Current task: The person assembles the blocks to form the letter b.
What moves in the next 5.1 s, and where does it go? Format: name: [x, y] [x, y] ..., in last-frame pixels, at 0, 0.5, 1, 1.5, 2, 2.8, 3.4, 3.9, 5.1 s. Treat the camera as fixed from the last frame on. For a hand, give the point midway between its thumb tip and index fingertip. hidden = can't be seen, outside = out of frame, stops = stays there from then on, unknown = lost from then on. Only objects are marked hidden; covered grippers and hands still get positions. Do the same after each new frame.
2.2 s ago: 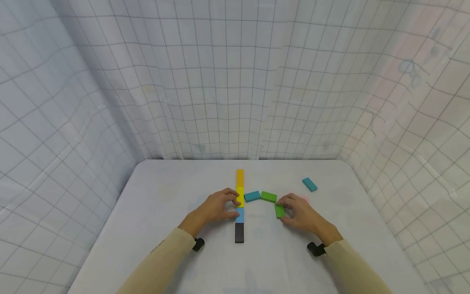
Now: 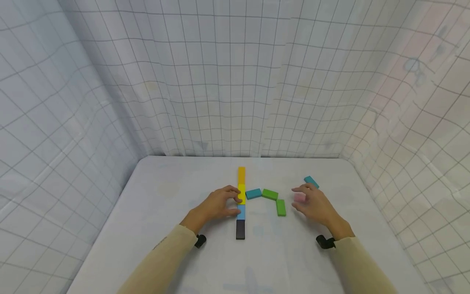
pink block: [300, 198] [302, 198] [301, 198] [302, 199] [302, 201] [295, 200] [276, 213] [266, 221] [255, 229]
right hand: [285, 198] [293, 200] [293, 200] [294, 200] [294, 201] [288, 202] [267, 215] [258, 223] [247, 231]

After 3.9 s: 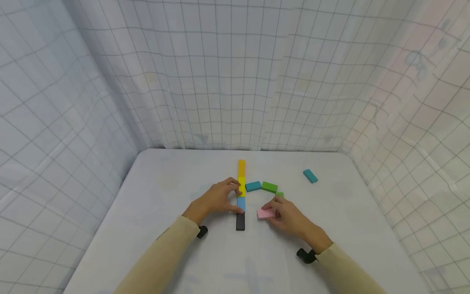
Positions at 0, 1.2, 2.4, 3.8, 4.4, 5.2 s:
pink block: [266, 213] [255, 222] stops
right hand: [258, 215] [246, 223] [245, 224] [298, 178] [304, 175] [303, 176]

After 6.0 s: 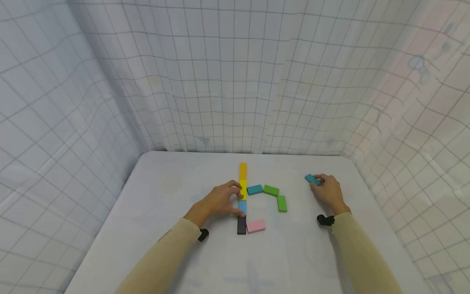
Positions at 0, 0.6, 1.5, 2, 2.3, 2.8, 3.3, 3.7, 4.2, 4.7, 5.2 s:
teal block: [313, 180] [312, 183] [304, 187] [294, 191] [291, 193] [284, 201] [279, 208] [276, 213] [274, 217] stops
right hand: [305, 180] [304, 183] [296, 187] [287, 192] [283, 195] [277, 201] [272, 210] [269, 215] [267, 218] stops

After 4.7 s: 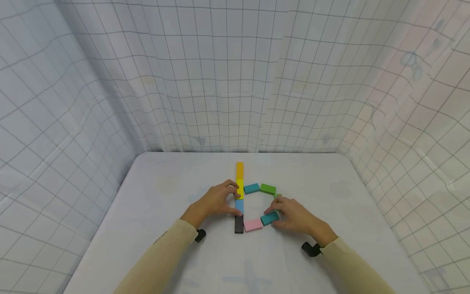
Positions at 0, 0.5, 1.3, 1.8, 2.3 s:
right hand: [262, 219] [261, 218] [265, 198] [262, 197] [270, 200]

